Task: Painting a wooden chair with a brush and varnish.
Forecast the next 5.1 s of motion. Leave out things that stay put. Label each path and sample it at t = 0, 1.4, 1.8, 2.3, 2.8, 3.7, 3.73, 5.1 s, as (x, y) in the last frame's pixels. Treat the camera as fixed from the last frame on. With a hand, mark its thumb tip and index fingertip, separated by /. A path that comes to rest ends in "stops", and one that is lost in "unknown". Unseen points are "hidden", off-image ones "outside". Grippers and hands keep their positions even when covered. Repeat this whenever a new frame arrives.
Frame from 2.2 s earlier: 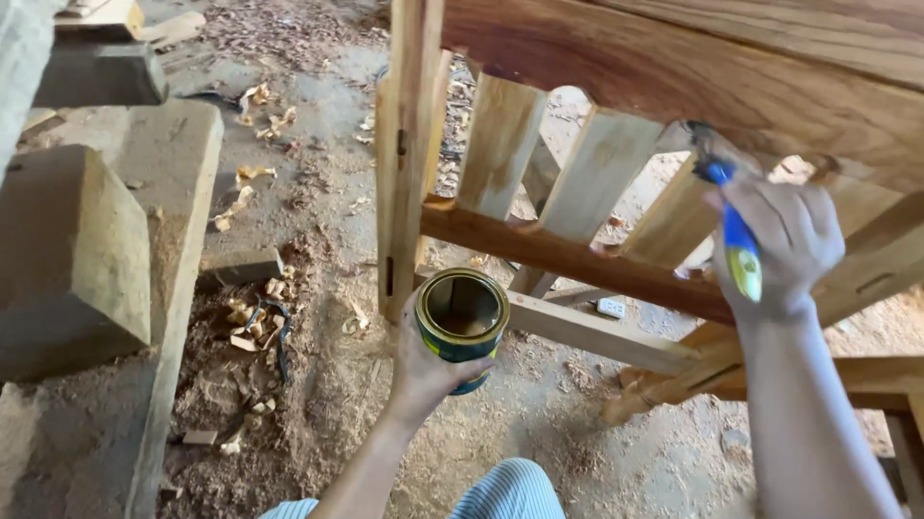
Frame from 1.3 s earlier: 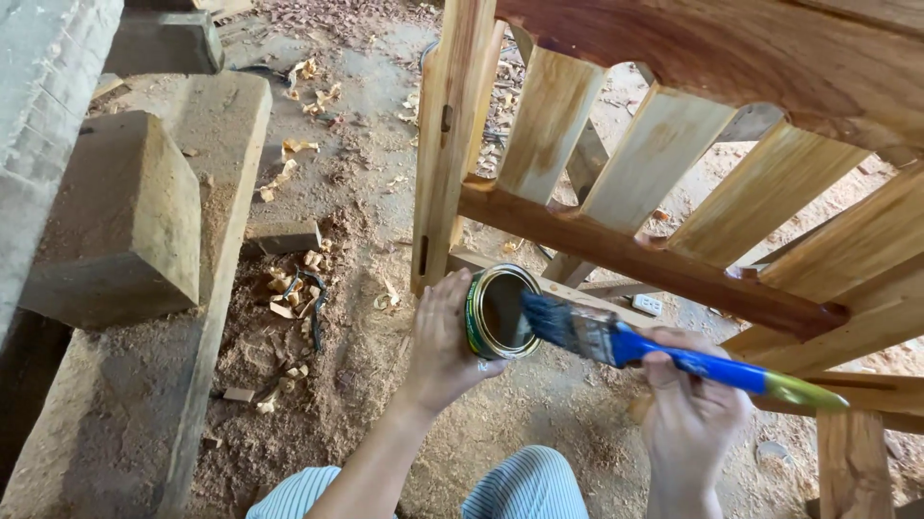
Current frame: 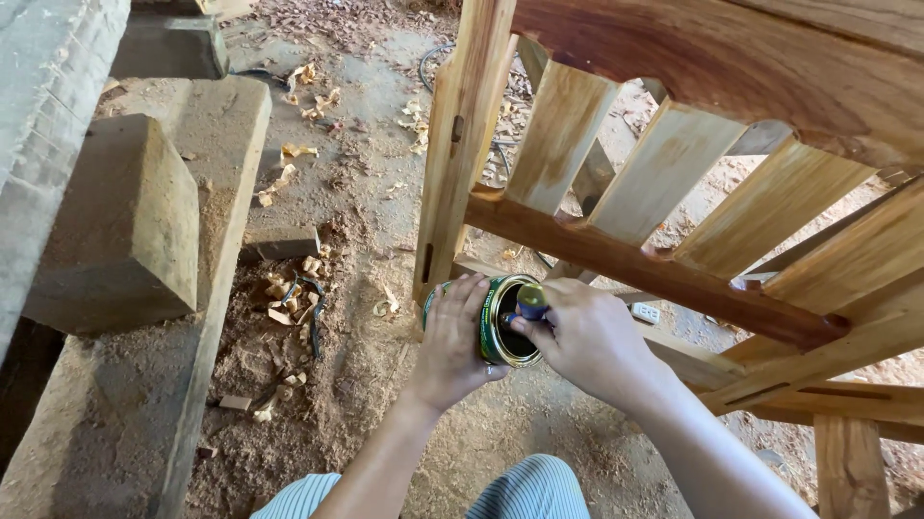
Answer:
green and yellow varnish can: (495, 320) (489, 294) (492, 300) (481, 302) (475, 299) (481, 296) (482, 297) (491, 294)
blue-handled paintbrush: (528, 307) (655, 267) (757, 202) (649, 191) (608, 223) (733, 242) (717, 257) (798, 259)
left hand: (507, 372)/(486, 282) (519, 348)/(454, 260) (522, 354)/(453, 263) (515, 357)/(440, 268) (512, 352)/(455, 266) (521, 351)/(461, 261) (521, 351)/(462, 261) (527, 345)/(470, 260)
right hand: (516, 326)/(548, 314) (648, 260)/(645, 252) (738, 198)/(748, 199) (629, 207)/(630, 200) (592, 235)/(588, 226) (721, 240)/(725, 251) (706, 254)/(714, 261) (779, 248)/(806, 252)

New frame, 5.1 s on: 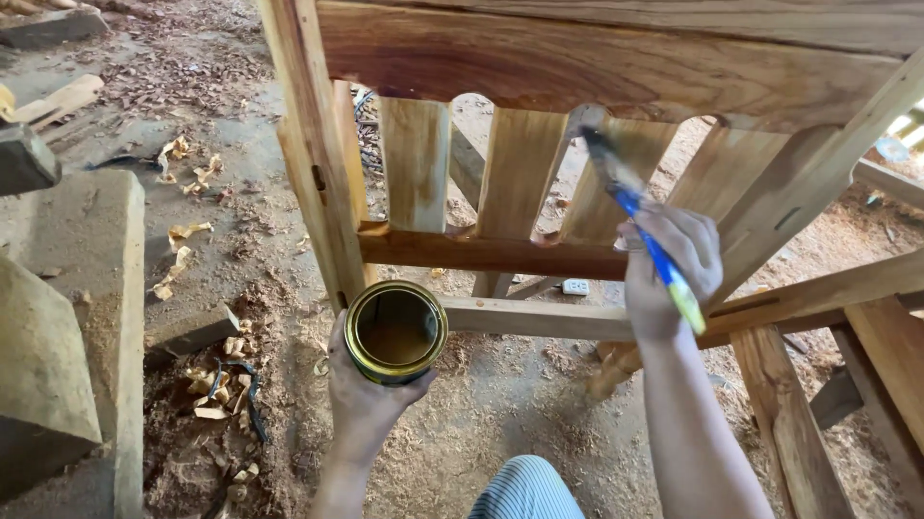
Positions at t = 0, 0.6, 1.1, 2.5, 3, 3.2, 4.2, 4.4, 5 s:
green and yellow varnish can: (396, 333) (391, 335) (392, 336) (360, 335) (362, 339) (361, 338) (349, 351) (353, 357) (378, 366)
blue-handled paintbrush: (638, 223) (599, 269) (621, 236) (506, 153) (493, 270) (503, 194) (489, 182) (455, 276) (550, 337)
left hand: (443, 371)/(367, 306) (442, 371)/(351, 306) (441, 377)/(352, 308) (414, 371)/(324, 308) (416, 373)/(334, 311) (417, 373)/(326, 309) (407, 384)/(311, 320) (411, 383)/(322, 326) (433, 398)/(320, 345)
right hand: (623, 218)/(641, 216) (588, 271)/(597, 264) (615, 231)/(624, 228) (493, 158)/(501, 152) (490, 288)/(480, 267) (500, 194)/(498, 192) (470, 187)/(475, 187) (449, 287)/(445, 279) (555, 329)/(549, 326)

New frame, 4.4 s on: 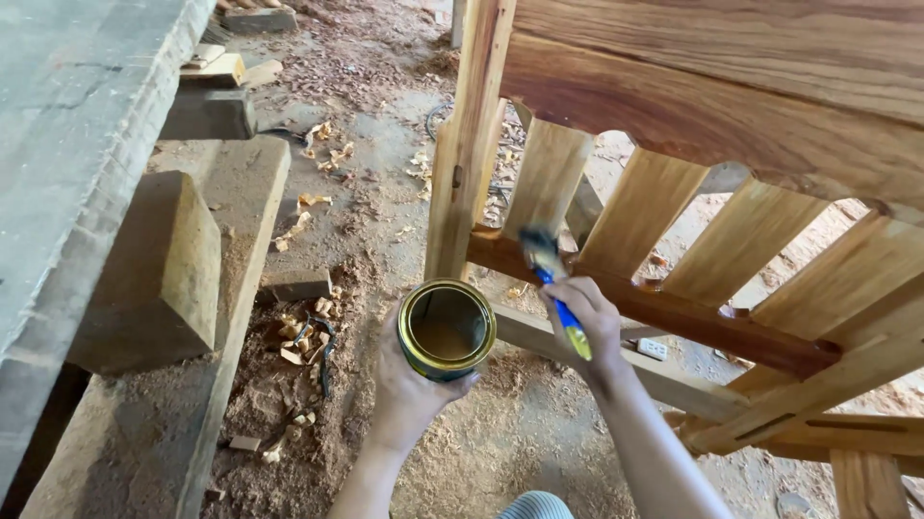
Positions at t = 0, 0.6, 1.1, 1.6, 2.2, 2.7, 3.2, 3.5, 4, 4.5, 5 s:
green and yellow varnish can: (446, 333) (465, 348) (418, 346) (293, 295) (245, 237) (237, 228) (243, 228) (250, 226) (237, 222) (251, 227) (237, 247)
blue-handled paintbrush: (552, 288) (629, 375) (641, 395) (583, 382) (484, 242) (300, 142) (294, 139) (270, 161) (270, 178) (237, 160) (184, 200)
left hand: (489, 373)/(429, 297) (506, 394)/(420, 313) (457, 380)/(383, 300) (320, 334)/(264, 237) (270, 268)/(208, 178) (260, 267)/(201, 168) (266, 268)/(205, 165) (269, 269)/(211, 168) (262, 263)/(200, 159) (270, 273)/(207, 168) (263, 294)/(209, 184)
right hand: (542, 297)/(542, 289) (637, 369)/(630, 365) (660, 388)/(644, 384) (601, 373)/(590, 367) (492, 231)/(486, 230) (301, 122)/(306, 124) (290, 110)/(299, 112) (255, 159)/(263, 157) (255, 193)/(262, 186) (211, 164)/(244, 152) (168, 213)/(207, 197)

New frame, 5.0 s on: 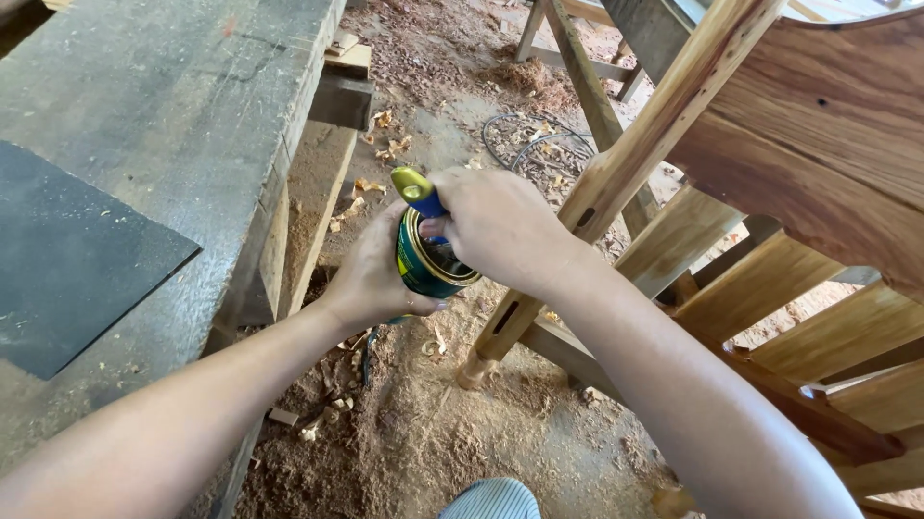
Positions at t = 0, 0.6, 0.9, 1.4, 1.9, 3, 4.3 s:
green and yellow varnish can: (430, 259) (438, 254) (426, 240) stops
blue-handled paintbrush: (430, 216) (466, 215) (567, 228) (724, 282) (743, 295) (654, 353) (614, 319)
left hand: (444, 307)/(418, 196) (444, 305)/(416, 189) (443, 290)/(398, 177) (448, 279)/(398, 175) (439, 272)/(390, 174) stops
right hand: (417, 226)/(446, 217) (459, 227)/(472, 210) (563, 237)/(557, 227) (702, 290)/(711, 290) (735, 311)/(748, 313) (645, 363)/(653, 356) (602, 343)/(601, 321)

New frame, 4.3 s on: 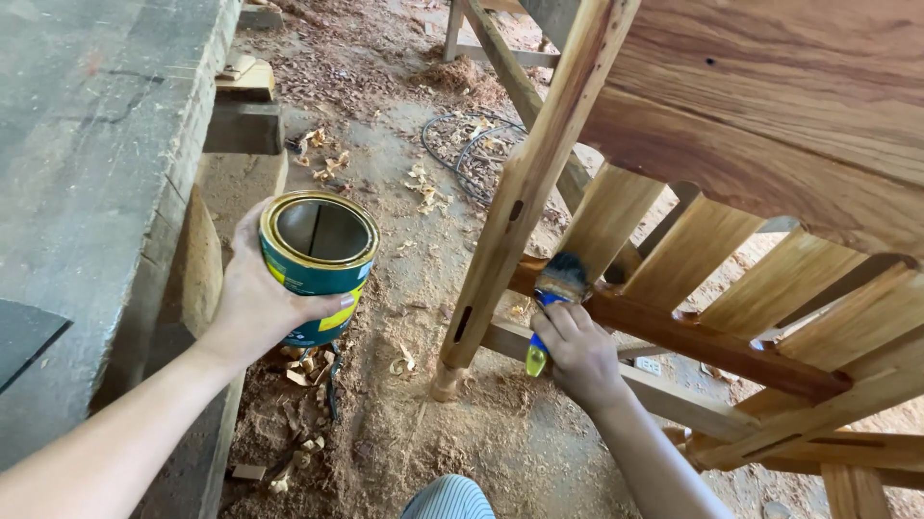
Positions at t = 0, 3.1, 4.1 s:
green and yellow varnish can: (318, 267) (236, 264) (249, 269)
blue-handled paintbrush: (550, 310) (688, 296) (707, 288)
left hand: (351, 301)/(274, 200) (223, 289)/(224, 232) (267, 305)/(268, 243)
right hand: (543, 336)/(537, 315) (710, 306)/(706, 303) (738, 306)/(729, 301)

